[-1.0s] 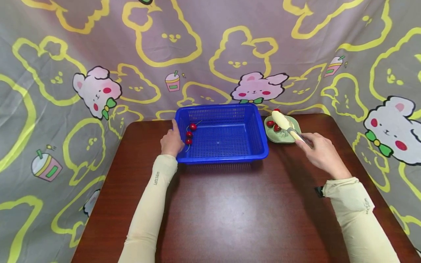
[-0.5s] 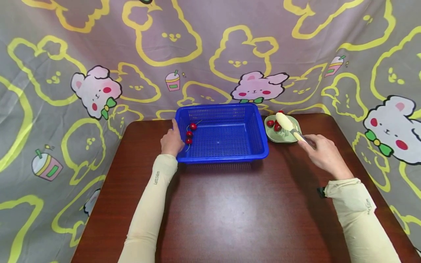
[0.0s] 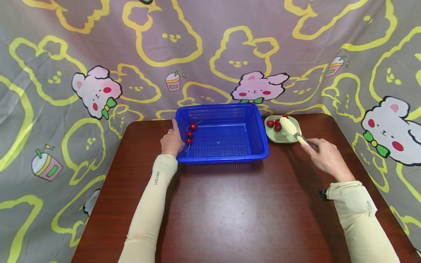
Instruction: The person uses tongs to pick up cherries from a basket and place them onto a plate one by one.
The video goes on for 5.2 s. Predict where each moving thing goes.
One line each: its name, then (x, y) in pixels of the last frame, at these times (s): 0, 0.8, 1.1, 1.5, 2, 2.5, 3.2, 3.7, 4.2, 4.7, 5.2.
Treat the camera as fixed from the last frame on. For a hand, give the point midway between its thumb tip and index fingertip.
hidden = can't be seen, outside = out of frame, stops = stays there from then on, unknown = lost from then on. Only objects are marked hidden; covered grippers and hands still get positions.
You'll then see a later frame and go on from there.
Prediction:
cream-tipped metal tongs: (297, 135) (299, 140) (298, 141) (297, 140) (296, 138) (299, 133) (277, 131) (251, 135) (226, 137) (210, 143) (203, 145)
red cherry: (285, 117) (287, 123) (287, 125) (286, 126) (285, 128) stops
right hand: (304, 143) (306, 147) (305, 148) (305, 146) (305, 145) (307, 141) (286, 144) (259, 143) (236, 141) (217, 148) (208, 148)

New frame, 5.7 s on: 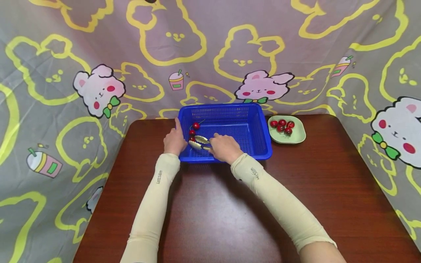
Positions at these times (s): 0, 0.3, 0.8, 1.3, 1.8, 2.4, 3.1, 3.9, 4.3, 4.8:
cream-tipped metal tongs: (206, 145) (206, 144) (211, 141) (216, 138) (224, 136) (234, 133) (244, 130) (257, 129) (263, 128) (272, 128)
red cherry: (192, 139) (194, 138) (197, 134) (202, 129) (209, 125) (219, 121) (229, 118) (243, 114) (249, 113) (256, 113)
right hand: (211, 149) (212, 148) (216, 145) (221, 142) (229, 140) (239, 138) (251, 137) (265, 136) (271, 135) (280, 135)

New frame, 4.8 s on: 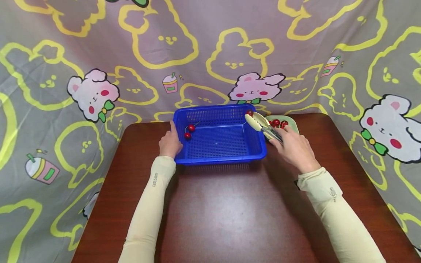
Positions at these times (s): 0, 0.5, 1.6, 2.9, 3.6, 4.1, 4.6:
cream-tipped metal tongs: (264, 128) (273, 128) (289, 133) (291, 141) stops
red cherry: (249, 114) (259, 112) (276, 117) (279, 128) (278, 130) (278, 130) hidden
right hand: (273, 135) (282, 136) (296, 139) (299, 148) stops

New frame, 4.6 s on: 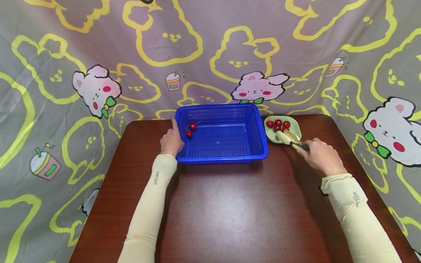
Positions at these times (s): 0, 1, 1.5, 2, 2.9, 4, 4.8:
cream-tipped metal tongs: (293, 142) (279, 132) (258, 131) (239, 130) (214, 135) (201, 141) (204, 140)
right hand: (302, 149) (287, 142) (266, 139) (248, 136) (220, 140) (206, 146) (208, 145)

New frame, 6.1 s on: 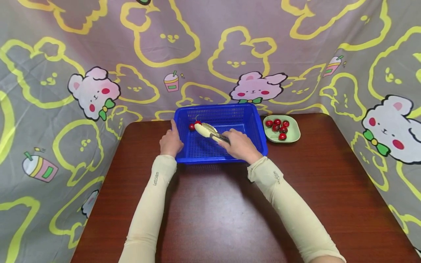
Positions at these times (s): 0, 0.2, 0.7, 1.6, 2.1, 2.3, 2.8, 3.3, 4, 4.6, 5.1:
cream-tipped metal tongs: (213, 134) (216, 134) (221, 132) (233, 132) (240, 133) (242, 133) (247, 132) (259, 131) (275, 130) (285, 129) (290, 132)
red cherry: (198, 123) (200, 123) (205, 121) (216, 120) (223, 119) (225, 119) (231, 118) (242, 115) (258, 113) (269, 113) (275, 116)
right hand: (219, 140) (221, 140) (228, 138) (240, 138) (248, 139) (250, 139) (255, 139) (267, 137) (283, 136) (293, 136) (297, 139)

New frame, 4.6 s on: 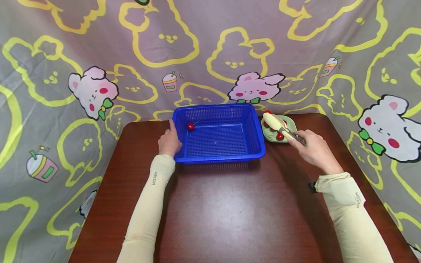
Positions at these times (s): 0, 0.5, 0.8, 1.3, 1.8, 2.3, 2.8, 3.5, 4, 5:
cream-tipped metal tongs: (282, 129) (287, 132) (286, 134) (284, 137) (281, 138) (281, 138) (280, 139) (280, 137) (280, 128) (235, 129)
red cherry: (267, 113) (273, 116) (273, 120) (270, 124) hidden hidden hidden hidden (268, 129) hidden
right hand: (291, 136) (294, 139) (293, 141) (290, 144) (288, 146) (287, 146) (286, 148) (288, 144) (287, 136) (242, 133)

